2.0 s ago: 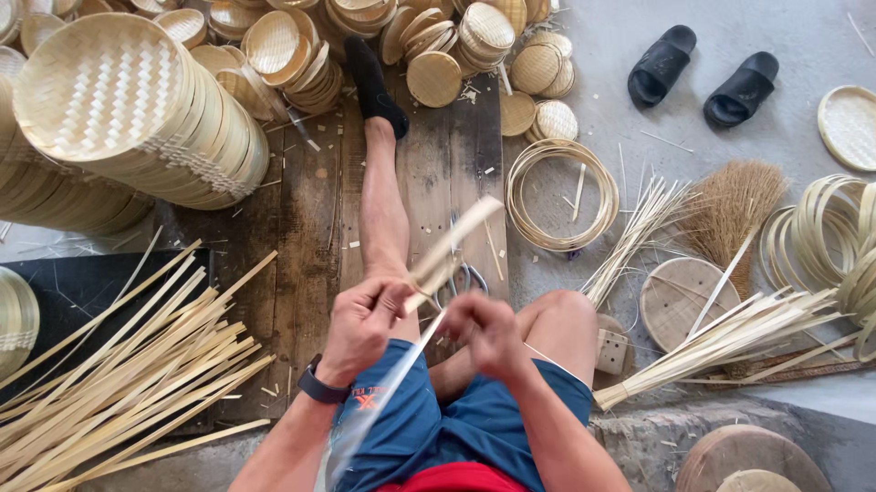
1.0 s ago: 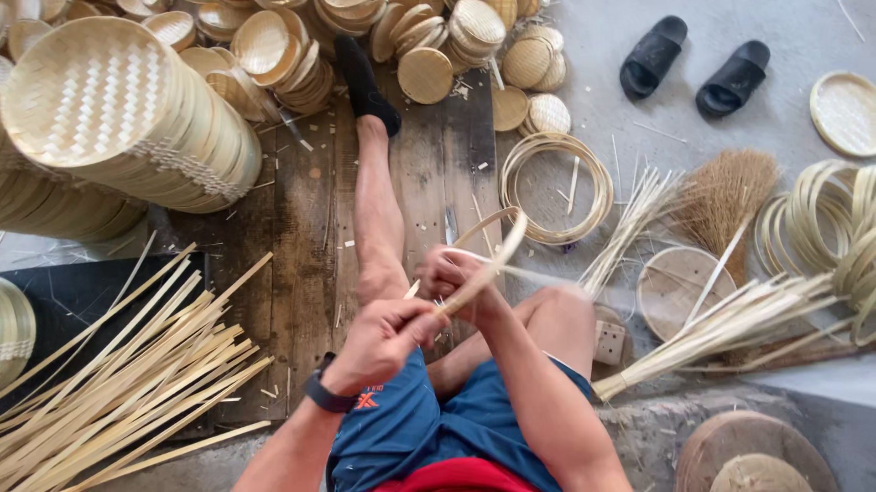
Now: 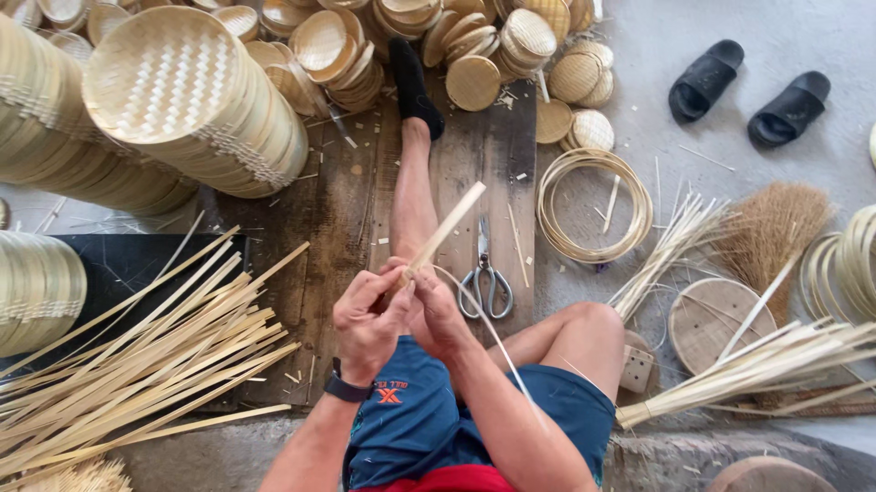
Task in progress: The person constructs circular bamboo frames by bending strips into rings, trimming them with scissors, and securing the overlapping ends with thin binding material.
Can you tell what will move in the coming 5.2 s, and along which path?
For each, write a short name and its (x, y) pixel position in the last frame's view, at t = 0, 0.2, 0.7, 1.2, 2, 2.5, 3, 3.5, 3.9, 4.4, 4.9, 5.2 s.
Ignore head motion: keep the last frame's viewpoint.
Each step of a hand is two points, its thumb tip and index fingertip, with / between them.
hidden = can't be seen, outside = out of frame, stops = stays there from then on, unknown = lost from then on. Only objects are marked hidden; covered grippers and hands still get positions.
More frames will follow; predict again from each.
bamboo strip ring: (441, 235) (429, 233) (438, 368) (370, 368) (389, 235) (393, 255) (356, 161) (355, 200) (459, 358) (450, 394) (548, 226) (564, 219)
thin binding strip: (490, 328) (510, 339) (407, 264) (393, 265) (388, 303) (432, 351) (445, 318) (439, 396) (395, 277) (425, 263) (626, 340) (572, 341)
left hand: (410, 287)/(405, 268) (394, 292)/(385, 272) (394, 291)/(400, 292) (415, 294)/(421, 296) (382, 242)/(375, 233) (389, 253)/(388, 243) (414, 281)/(419, 272) (392, 265)/(387, 251) (418, 271)/(428, 261) (451, 241)/(460, 291) (269, 292)/(247, 273) (275, 299)/(274, 295)
right hand: (416, 277)/(400, 271) (396, 279)/(379, 280) (392, 307)/(390, 302) (428, 286)/(434, 285) (464, 270)/(443, 279) (407, 306)/(427, 331) (457, 341)/(463, 379) (454, 352)/(443, 341) (432, 281)/(439, 264) (449, 292)/(451, 281) (622, 254)/(630, 268) (544, 283)/(541, 292)

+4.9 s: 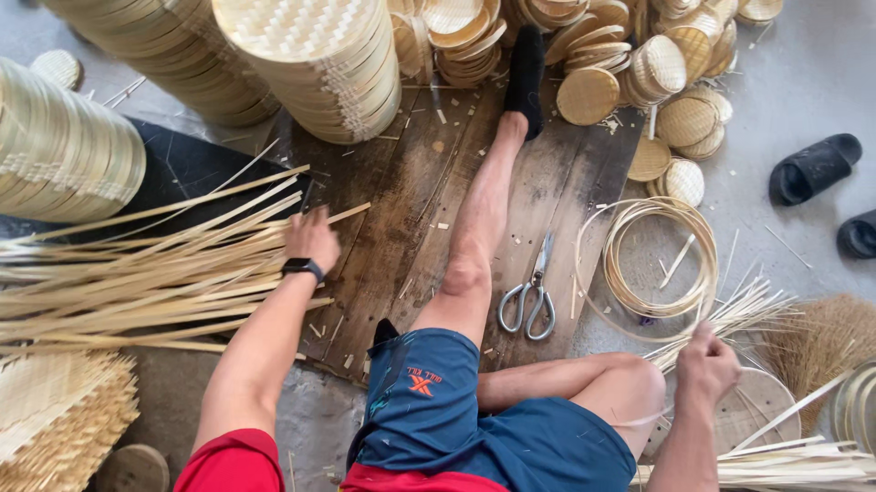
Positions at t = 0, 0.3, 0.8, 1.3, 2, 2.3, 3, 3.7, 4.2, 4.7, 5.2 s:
bamboo strip ring: (646, 271) (696, 288) stops
bamboo strip ring: hidden (227, 251) (382, 273) (496, 301) (536, 308) (531, 310) (470, 298) (471, 302) (544, 236) (534, 232) (551, 311)
thin binding strip: (671, 407) (619, 389) (518, 354) (851, 387) (864, 301) (856, 286) (493, 315) (501, 347) (571, 257) (529, 297) (510, 279)
left hand: (336, 232)/(322, 207) (338, 241)/(338, 237) (459, 284)/(454, 259) (254, 271)/(245, 268) (292, 221)/(281, 220) (292, 239)/(289, 231) (495, 268)/(480, 282) (500, 283)/(486, 299) (496, 256)/(507, 264) (484, 263)/(495, 268) (511, 320)/(520, 323)
right hand: (700, 322)/(701, 338) (610, 323)/(600, 329) (547, 280)/(542, 271) (803, 353)/(826, 351) (780, 297)/(823, 287) (770, 292)/(809, 279) (532, 306)/(507, 288) (529, 305)/(520, 291) (586, 300)/(570, 295) (552, 327)/(542, 324) (513, 273)/(525, 271)

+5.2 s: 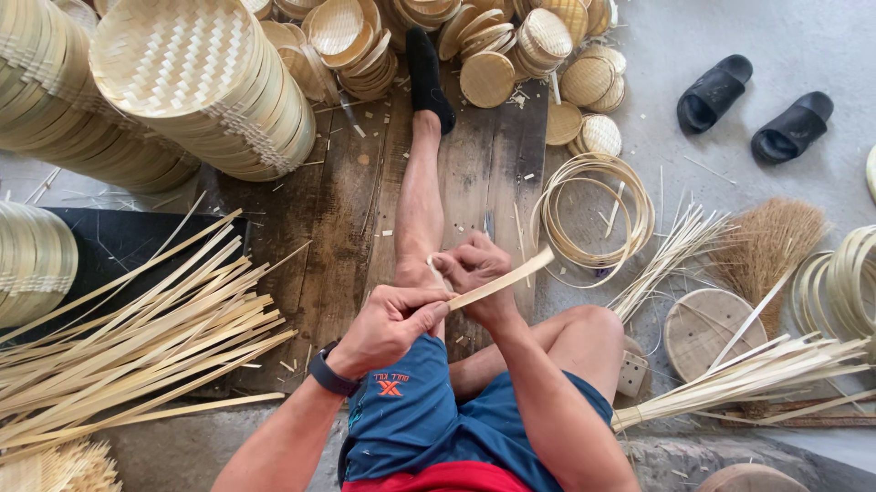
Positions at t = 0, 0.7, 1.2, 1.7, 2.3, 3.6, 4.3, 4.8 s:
bamboo strip ring: (479, 290) (471, 256) (438, 251) (484, 270) (427, 254) (456, 261) (398, 365) (406, 381)
thin binding strip: (437, 271) (466, 315) (396, 191) (486, 309) (400, 357) (478, 298) (398, 259) (396, 266)
left hand: (440, 308)/(452, 309) (434, 286)/(443, 295) (422, 302)/(435, 291) (439, 328)/(449, 334) (412, 292)/(416, 296) (408, 303)/(399, 280) (411, 302)/(418, 301) (420, 287)/(413, 311)
right hand: (437, 265)/(449, 259) (492, 315)/(481, 327) (438, 290)/(434, 286) (463, 277)/(453, 285) (414, 342)/(412, 332) (404, 287)/(396, 283) (427, 304)/(428, 300) (440, 298)/(440, 295)

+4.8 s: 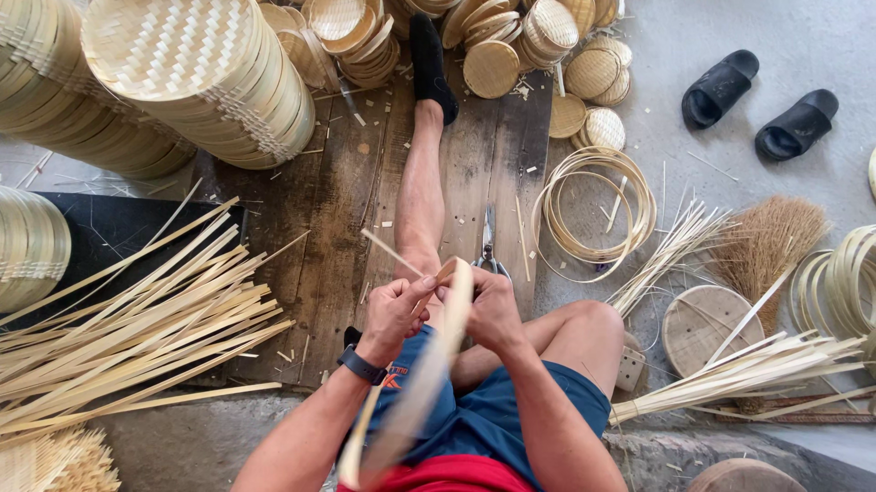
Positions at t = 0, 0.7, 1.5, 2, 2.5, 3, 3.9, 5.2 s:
bamboo strip ring: (408, 372) (467, 249) (437, 152) (446, 249) (482, 360) (505, 254) (581, 209) (581, 209)
bamboo strip ring: hidden hidden hidden hidden hidden hidden (321, 302) (398, 300)
thin binding strip: (397, 256) (410, 282) (433, 364) (495, 251) (436, 301) hidden hidden (412, 322)
left hand: (421, 277)/(413, 301) (400, 246)/(397, 232) (429, 271)/(429, 265) (400, 248)/(409, 244) (446, 213)/(454, 278) (349, 257)/(336, 246) (426, 295)/(425, 276) (417, 265)/(409, 286)
right hand: (441, 288)/(441, 285) (465, 288)/(445, 292) (428, 362)/(449, 377) (496, 262)/(493, 252) (457, 259)/(467, 261) (570, 229)/(578, 236) (500, 270)/(495, 261) (459, 290)/(422, 277)

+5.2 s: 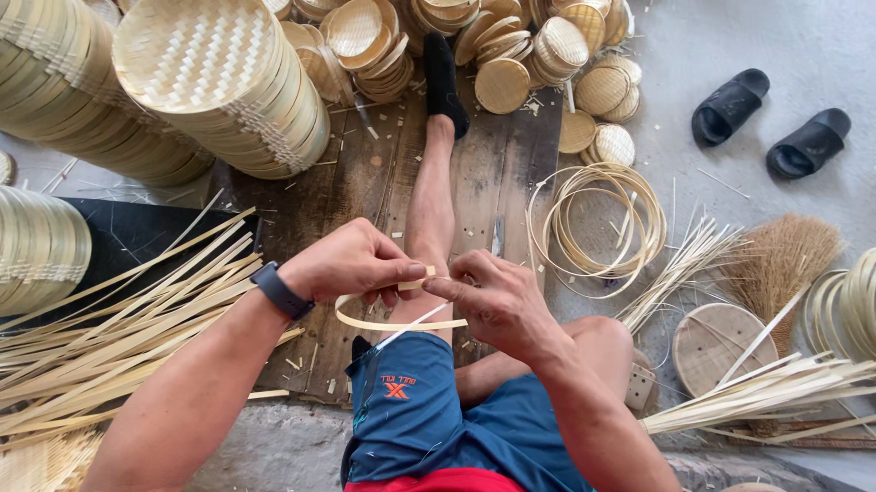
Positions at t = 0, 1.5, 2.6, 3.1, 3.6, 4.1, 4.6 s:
bamboo strip ring: (404, 302) (448, 214) (443, 247) (488, 275) (437, 248) (540, 321) (431, 234)
thin binding strip: (418, 324) (454, 277) (411, 237) (468, 308) (458, 303) (448, 297) (437, 292)
left hand: (422, 268)/(414, 289) (413, 270)/(426, 269) (448, 296)/(454, 292) (464, 329)/(466, 338) (450, 307)/(445, 302) (495, 352)/(506, 346) (424, 284)/(433, 289)
right hand: (463, 293)/(427, 279) (472, 288)/(464, 298) (461, 282)/(466, 264) (465, 264)/(463, 277) (456, 313)/(460, 291) (484, 290)/(479, 311) (459, 319)/(454, 315)

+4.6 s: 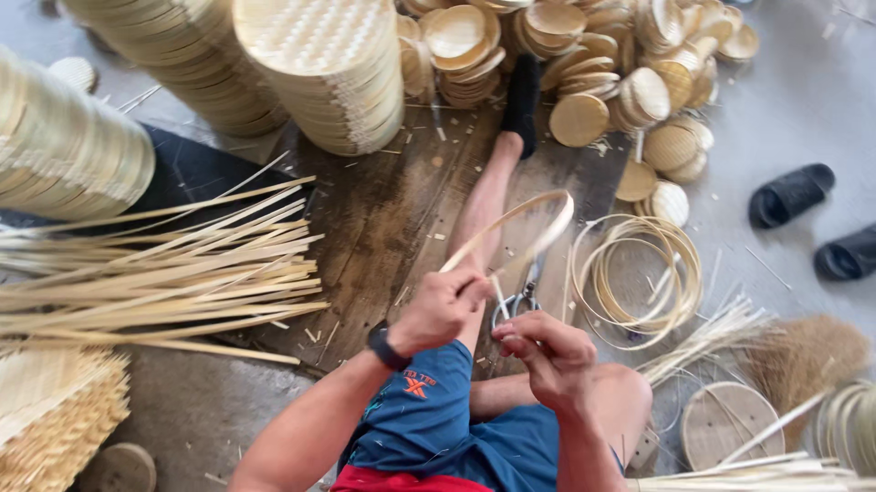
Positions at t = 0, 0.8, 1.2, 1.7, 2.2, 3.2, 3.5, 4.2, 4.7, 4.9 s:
bamboo strip ring: (506, 243) (537, 249) (521, 258) (465, 392) (398, 322) (405, 339) (419, 353) (488, 204) (495, 273) (491, 280)
thin binding strip: (500, 301) (499, 296) (478, 295) (454, 294) (477, 289) (480, 312) (481, 315) (483, 297) (485, 282) (489, 286)
left hand: (487, 290)/(493, 296) (489, 293)/(499, 279) (460, 290)/(455, 270) (446, 301)/(448, 284) (454, 279)/(462, 286) (480, 279)/(484, 299) (481, 285)/(484, 302) (455, 221)/(451, 207) (491, 268)/(497, 255) (486, 273)/(494, 259)
right hand: (514, 333)/(510, 328) (497, 308)/(498, 307) (446, 278)/(438, 277) (462, 269)/(459, 264) (496, 290)/(483, 280) (493, 300)/(491, 299) (487, 311)/(485, 310) (616, 301)/(591, 297) (486, 286)/(484, 307) (493, 297)/(492, 316)

